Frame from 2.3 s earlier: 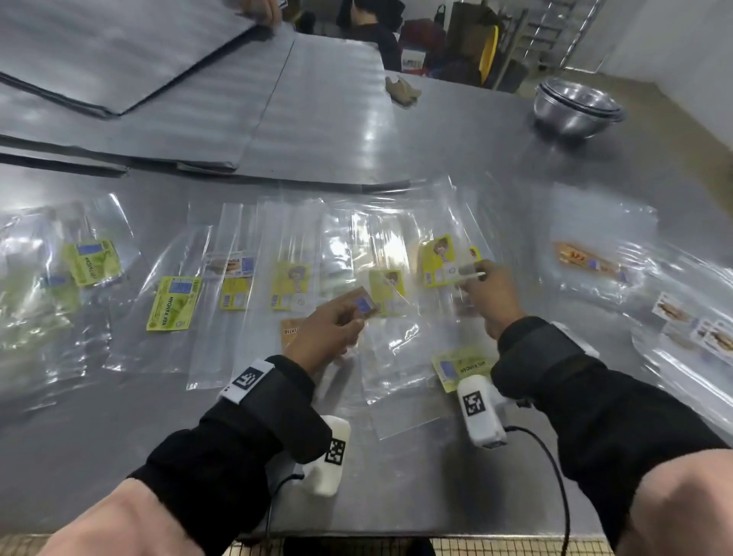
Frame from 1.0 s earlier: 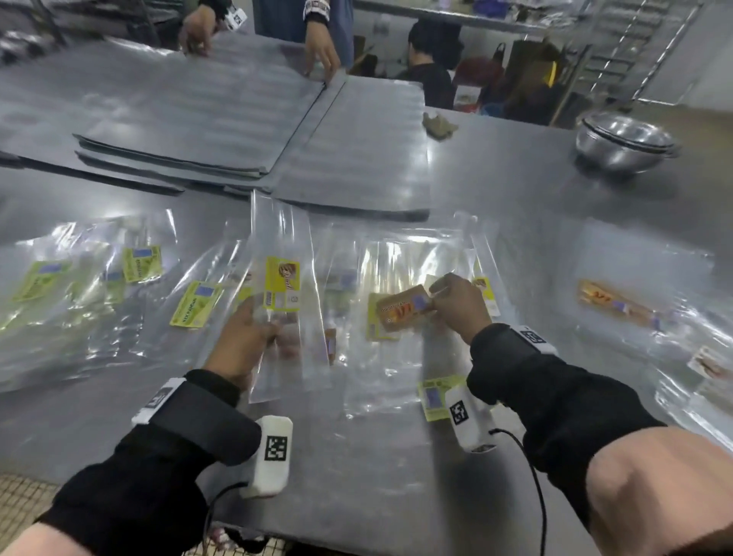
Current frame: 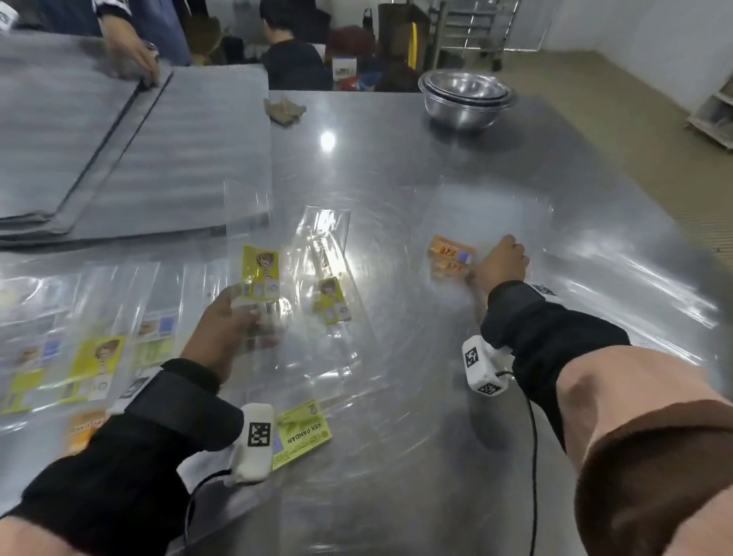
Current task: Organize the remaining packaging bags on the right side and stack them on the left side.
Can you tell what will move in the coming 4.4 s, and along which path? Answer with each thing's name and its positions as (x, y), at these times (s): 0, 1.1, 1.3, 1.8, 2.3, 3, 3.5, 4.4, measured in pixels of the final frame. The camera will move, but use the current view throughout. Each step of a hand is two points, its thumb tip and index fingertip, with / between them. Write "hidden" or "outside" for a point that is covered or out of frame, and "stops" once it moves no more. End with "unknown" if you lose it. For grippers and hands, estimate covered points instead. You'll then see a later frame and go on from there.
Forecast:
clear bag with yellow portrait label: (261, 282) outside outside (239, 303) (265, 286) (120, 361) (76, 370) (82, 355)
clear bag with orange label: (87, 430) (123, 407) (170, 371) (395, 283) (447, 264) (436, 266) stops
clear bag with green label: hidden (249, 324) (249, 324) hidden hidden (269, 319) (278, 303) (270, 363)
left hand: (263, 311)/(266, 288) outside outside (228, 340)/(232, 312) (276, 325)/(270, 298) (122, 399)/(122, 363) (80, 404)/(78, 374) (76, 400)/(85, 363)
right hand: (473, 268)/(499, 248) (150, 399)/(170, 327) (198, 356)/(190, 322) (409, 276)/(408, 242) (472, 268)/(491, 236) (290, 330)/(317, 290) (317, 309)/(310, 297) (319, 357)/(302, 341)

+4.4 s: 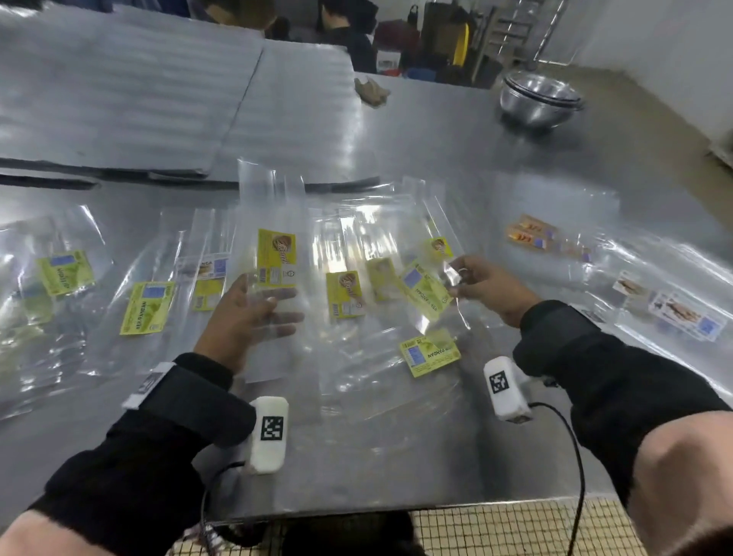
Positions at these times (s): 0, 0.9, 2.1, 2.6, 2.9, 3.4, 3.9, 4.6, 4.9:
clear bag with yellow portrait label: (276, 266) (326, 267) (442, 263) (442, 265) (416, 246) (388, 220) (448, 243) (431, 238) (405, 243)
clear bag with green label: (425, 289) (466, 295) (453, 262) (459, 263) (460, 260) (488, 247) (487, 263) (469, 256) (489, 249)
clear bag with green label: (429, 352) (481, 306) hidden hidden hidden hidden hidden hidden (492, 264)
left hand: (276, 299)/(272, 275) (311, 295)/(312, 290) (391, 284)/(383, 287) (405, 286)/(381, 272) (371, 265)/(361, 255) (352, 251)/(340, 243) (428, 270)/(415, 271) (412, 269)/(410, 268) (381, 270)/(379, 271)
right hand: (454, 292)/(446, 277) (493, 275)/(467, 279) (465, 273)/(471, 267) (470, 273)/(482, 266) (470, 269)/(481, 265) (497, 253)/(498, 248) (497, 275)/(491, 266) (471, 272)/(472, 264) (502, 257)/(494, 246)

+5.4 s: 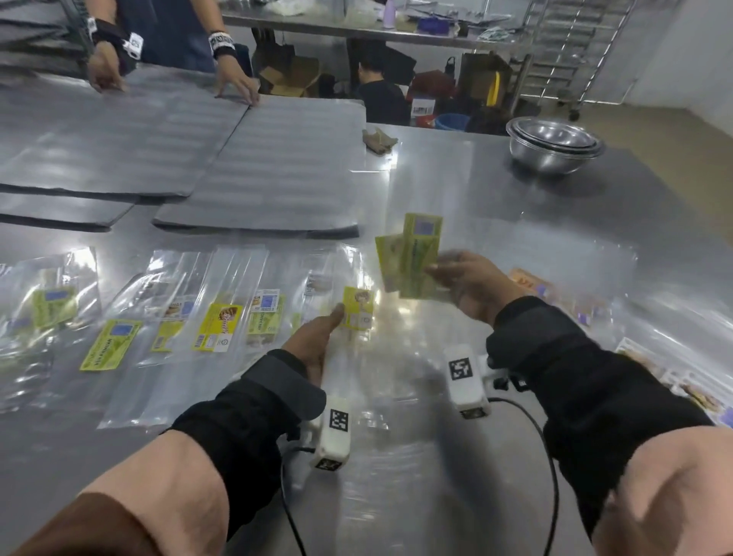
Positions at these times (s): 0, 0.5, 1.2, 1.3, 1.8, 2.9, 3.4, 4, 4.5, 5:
clear bag with yellow portrait label: (359, 314) (356, 314) outside outside outside outside outside outside outside hidden
clear bag with green label: (420, 254) (409, 292) (102, 269) (5, 274) outside outside stops
clear bag with green label: (395, 263) (408, 323) (113, 297) (16, 307) outside hidden hidden hidden hidden hidden
clear bag with yellow portrait label: (219, 327) (219, 327) (219, 327) (219, 327) (219, 327) (219, 327) (219, 327) (189, 293) outside outside
left hand: (346, 308)/(357, 325) (345, 334)/(341, 316) outside outside outside (23, 311)/(23, 287) (206, 352)/(192, 332) (165, 327)/(163, 320) outside outside
right hand: (430, 271)/(431, 262) (415, 305)/(409, 305) (137, 272)/(123, 253) (30, 279)/(19, 256) outside (149, 328)/(181, 284) (233, 339)/(267, 311) (194, 306)/(197, 289) (36, 325)/(49, 305) outside/(7, 302)

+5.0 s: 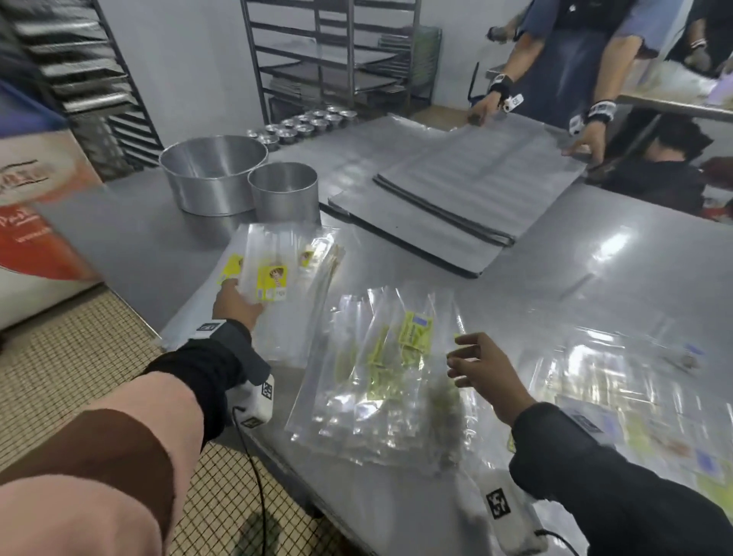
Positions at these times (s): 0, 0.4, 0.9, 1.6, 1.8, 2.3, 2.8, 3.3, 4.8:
clear bag with green label: (534, 435) (534, 435) (535, 432) (508, 395) (449, 370) (465, 374) stops
clear bag with white bread label: (582, 414) (582, 414) (582, 414) (582, 414) (582, 414) (604, 404) (562, 418) (599, 434) (626, 463)
clear bag with white bread label: hidden (687, 453) (687, 453) (687, 453) (687, 453) (687, 453) (686, 457) (708, 438) (636, 469)
left hand: (263, 306)/(237, 286) (331, 294)/(311, 265) (539, 431)/(510, 387) (505, 397)/(512, 351) (446, 367)/(448, 330) (611, 393)/(592, 427) (552, 464)/(533, 420) (581, 442)/(583, 430) (620, 497)/(602, 443)
right hand: (451, 362)/(455, 345) (499, 374)/(506, 355) (591, 471)/(610, 421) (590, 475)/(607, 424) (590, 475)/(606, 425) (641, 450)/(624, 425) (673, 519)/(669, 454) (722, 478)/(694, 436) outside

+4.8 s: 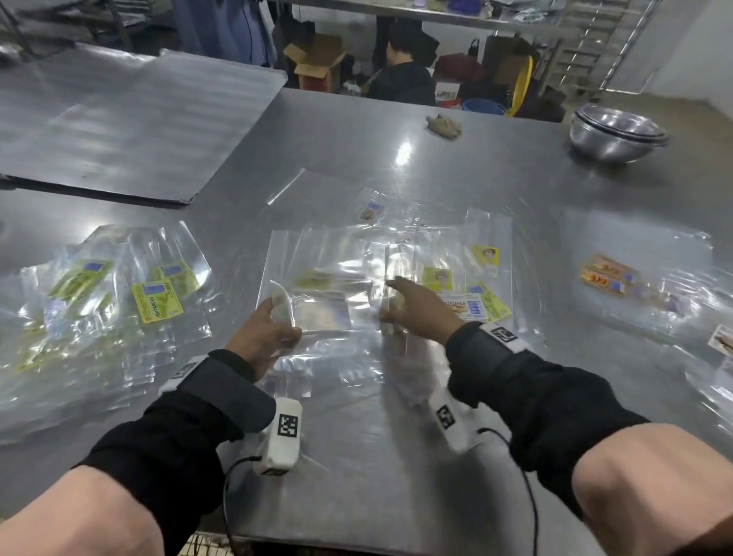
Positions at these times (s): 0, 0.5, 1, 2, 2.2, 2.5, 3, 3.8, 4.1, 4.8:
clear bag with white bread label: (315, 311) (319, 308) (295, 304) (299, 288) (300, 287) (309, 287) (340, 288) (602, 257) outside outside
clear bag with white bread label: (318, 312) (323, 309) (295, 304) (298, 288) (300, 287) (309, 287) (340, 288) (599, 256) outside outside
clear bag with white bread label: (462, 306) (386, 305) (307, 304) (299, 287) (300, 286) (310, 286) (339, 288) (592, 255) outside outside
clear bag with white bread label: (371, 213) (371, 213) (371, 213) (369, 212) (372, 213) (389, 166) (339, 287) (599, 257) outside outside
left hand: (298, 338)/(291, 304) (297, 337)/(296, 304) (302, 310)/(300, 301) (272, 312)/(269, 276) (273, 312)/(271, 276) (284, 313)/(281, 282) (312, 285)/(305, 287) (554, 276)/(531, 218) outside outside/(731, 340)
right hand: (375, 312)/(384, 279) (425, 289)/(425, 278) (312, 296)/(310, 298) (381, 214)/(397, 209) (385, 210)/(401, 200) (411, 155)/(410, 150) (372, 284)/(373, 285) (633, 288)/(637, 280) outside outside

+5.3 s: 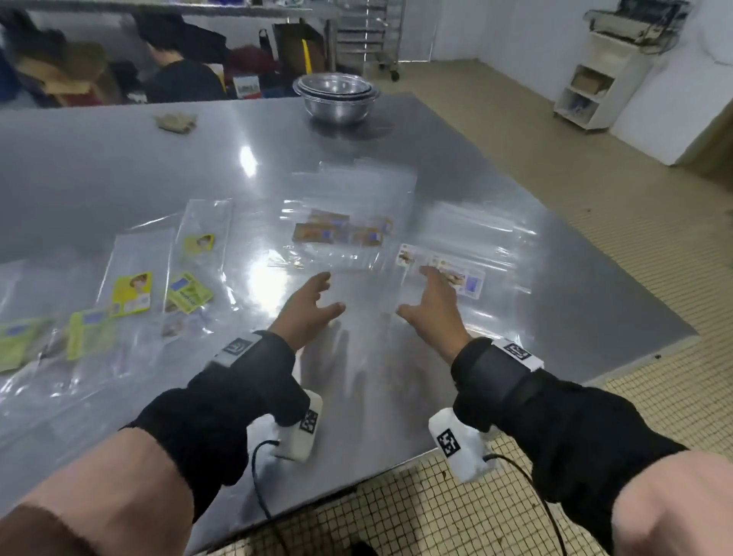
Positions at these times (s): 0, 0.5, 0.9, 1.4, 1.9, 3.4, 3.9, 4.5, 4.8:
clear bag with yellow portrait label: (132, 293) (132, 293) (132, 293) (132, 293) (71, 270) outside outside outside outside
left hand: (338, 305)/(323, 273) (95, 372)/(71, 339) outside outside outside outside unknown
right hand: (394, 309)/(414, 270) (160, 369)/(176, 319) (96, 339)/(164, 288) (108, 350)/(167, 294) (93, 297)/(86, 291) outside outside outside outside

